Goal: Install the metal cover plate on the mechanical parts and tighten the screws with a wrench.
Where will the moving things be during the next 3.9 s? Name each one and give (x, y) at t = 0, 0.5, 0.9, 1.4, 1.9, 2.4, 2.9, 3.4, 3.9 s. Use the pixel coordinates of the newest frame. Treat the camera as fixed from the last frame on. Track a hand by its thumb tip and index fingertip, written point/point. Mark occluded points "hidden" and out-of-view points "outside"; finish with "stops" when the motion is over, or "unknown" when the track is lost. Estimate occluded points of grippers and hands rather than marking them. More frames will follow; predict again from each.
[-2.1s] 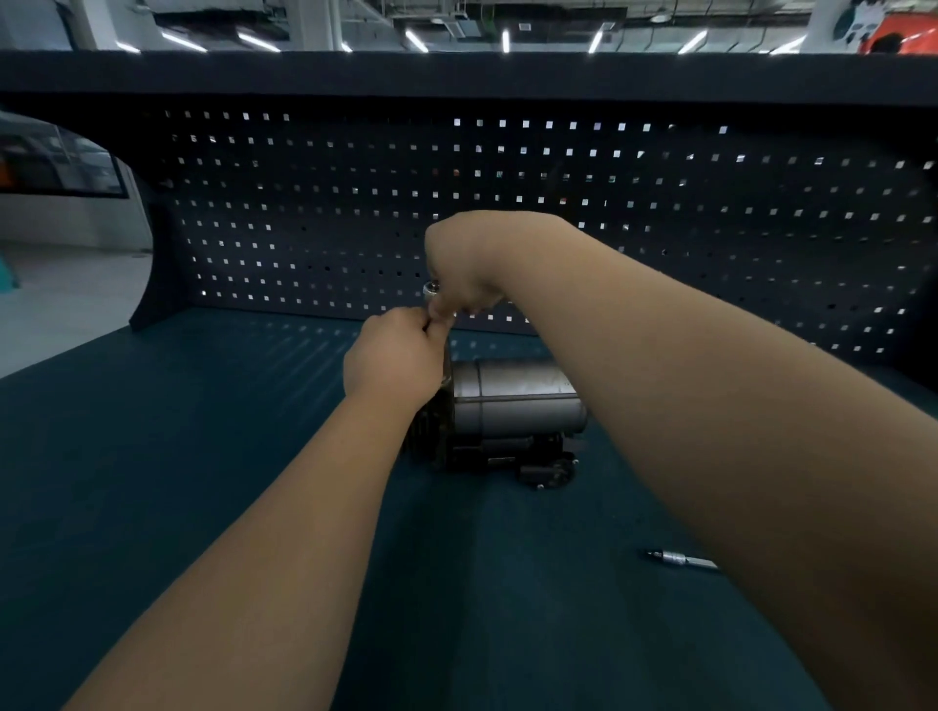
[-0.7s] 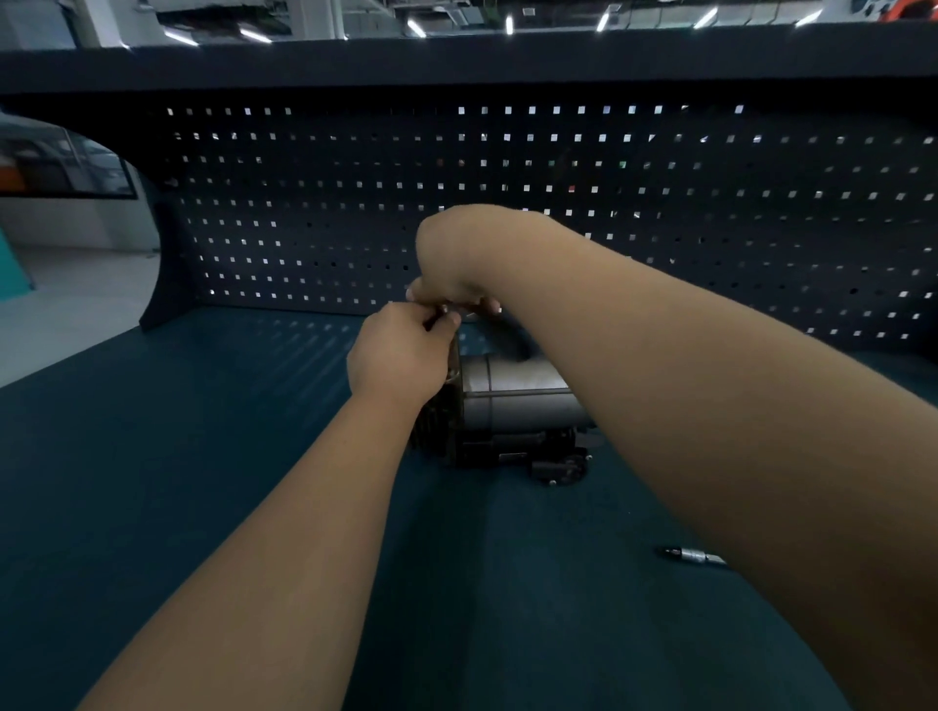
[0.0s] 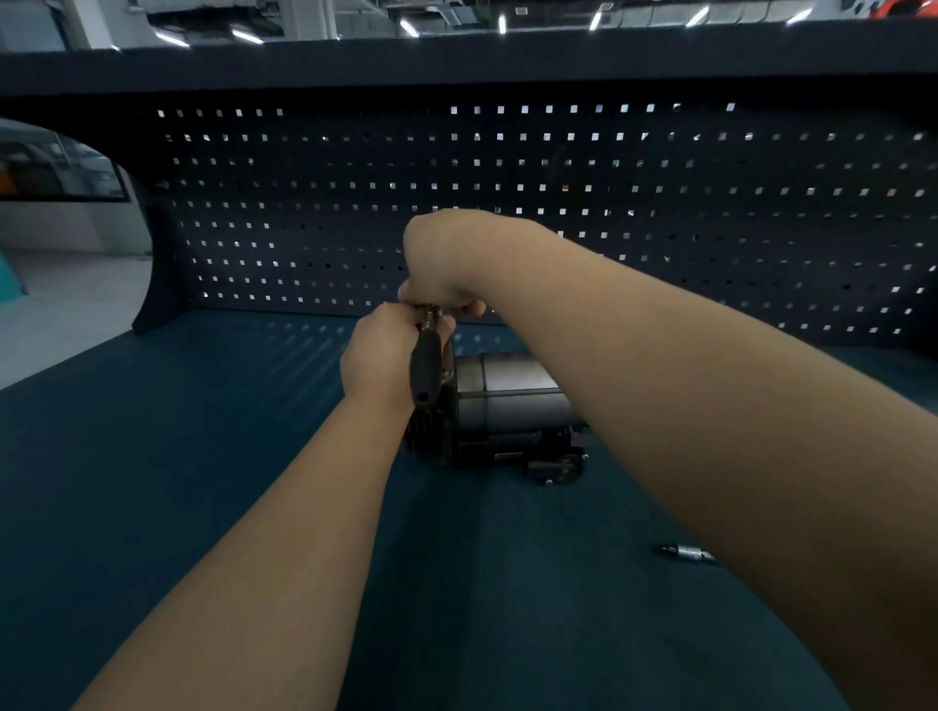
black-handled ratchet wrench: (427, 349) (479, 341) (439, 290) (449, 343) (428, 355) (431, 321) (435, 288) (438, 342) (416, 347)
left hand: (444, 312)/(438, 342) (446, 315)/(445, 331) (445, 312)/(444, 324) (444, 313)/(448, 329) (449, 316)/(443, 326) (442, 309)/(442, 319) (442, 310)/(444, 326) (438, 312)/(431, 346) (450, 313)/(449, 326)
right hand: (413, 276)/(435, 278) (423, 283)/(449, 300) (438, 302)/(440, 283) (420, 278)/(450, 290) (414, 281)/(452, 303) (419, 298)/(437, 286) (430, 300)/(434, 281) (403, 280)/(432, 283) (418, 275)/(448, 290)

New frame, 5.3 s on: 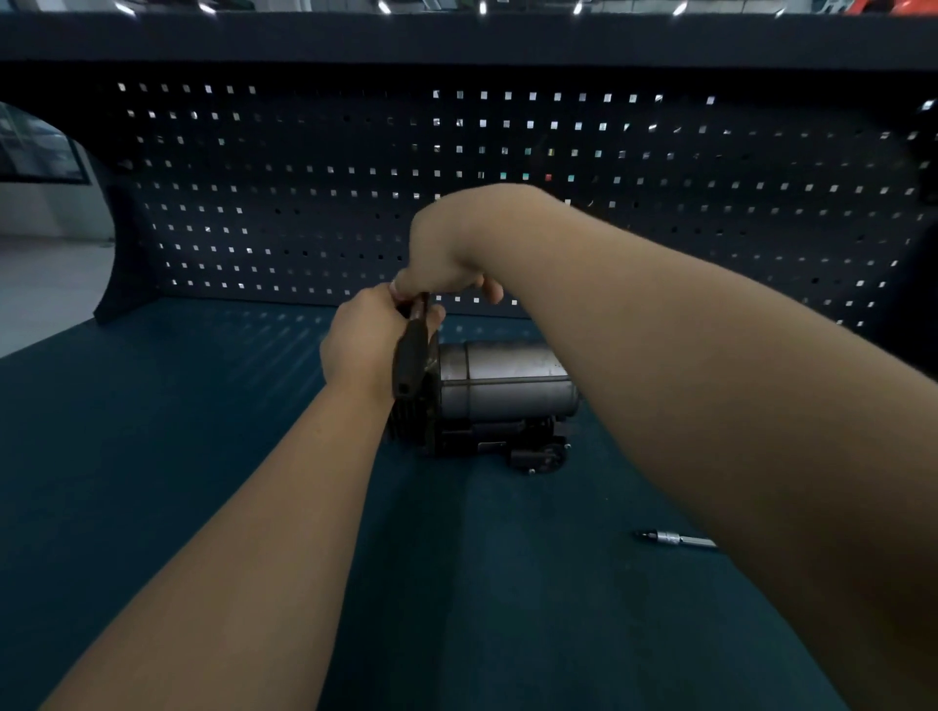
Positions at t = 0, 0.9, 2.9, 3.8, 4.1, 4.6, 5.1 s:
gray metal compressor assembly: (481, 396) (481, 396) (481, 396) (485, 387) (487, 395) (471, 434) (493, 465)
black-handled ratchet wrench: (412, 342) (475, 287) hidden (664, 426) (666, 432) (649, 473) (652, 475)
left hand: (436, 300)/(420, 319) (429, 298)/(425, 320) (434, 299)/(424, 318) (432, 288)/(426, 303) (471, 320)/(430, 311) (450, 466)/(406, 401) (536, 527)/(494, 432)
right hand: (395, 281)/(446, 287) (416, 293)/(452, 290) (427, 273)/(437, 261) (637, 352)/(623, 363) (663, 424)/(666, 437) (654, 462)/(657, 469) (654, 471)/(676, 497)

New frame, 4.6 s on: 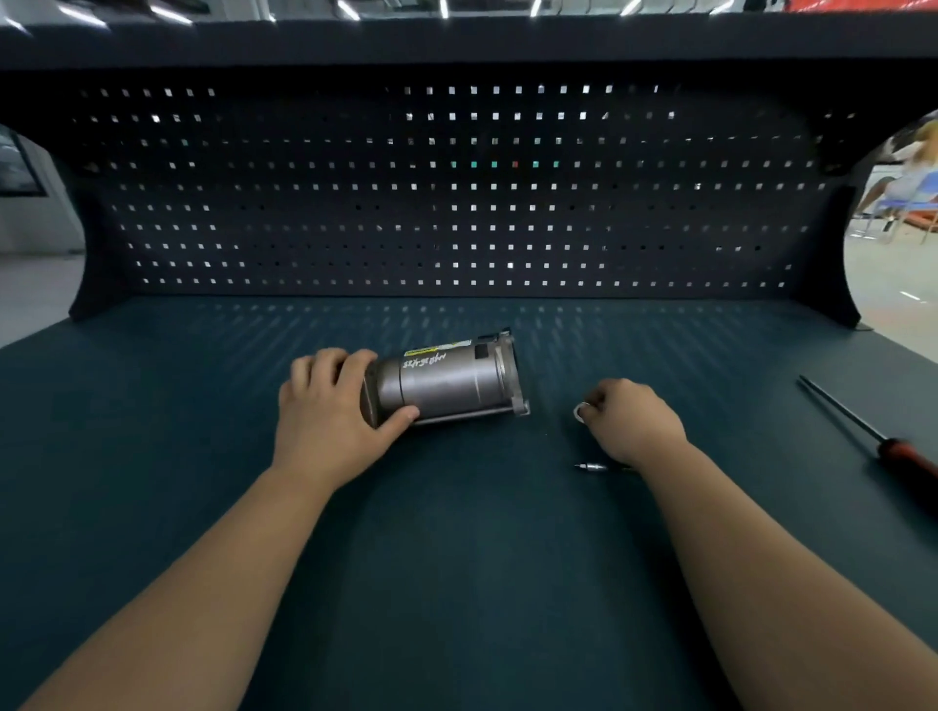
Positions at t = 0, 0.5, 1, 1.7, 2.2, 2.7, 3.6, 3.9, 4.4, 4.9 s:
gray metal compressor assembly: (425, 384) (441, 405) (430, 411) stops
black-handled ratchet wrench: (586, 415) (585, 412) (647, 499) (670, 442) (694, 485) (738, 501) (721, 483) (709, 482) (697, 476) (685, 484)
silver extension bar: (620, 469) (620, 469) (620, 469) (620, 469) (604, 426) (612, 423) (628, 418) (592, 407) (594, 392) hidden
silver bit socket: hidden hidden (581, 455) (622, 480) (649, 497) (649, 497) (649, 497) (649, 497) (649, 497) hidden
left hand: (407, 412)/(366, 359) (479, 451)/(443, 379) (580, 457)/(562, 447) (576, 477)/(554, 502) (584, 391)/(566, 419) (596, 351)/(587, 361) (627, 444)/(603, 449) (649, 427)/(615, 432) (587, 409)/(585, 396) (655, 442)/(649, 446)
right hand: (585, 401)/(590, 408) (581, 405)/(601, 426) (595, 436)/(591, 454) (669, 459)/(689, 462) (648, 446)/(677, 467) (697, 456)/(722, 477) (716, 451)/(700, 443) (750, 427)/(738, 397) (720, 432)/(691, 418) (695, 431)/(684, 434)

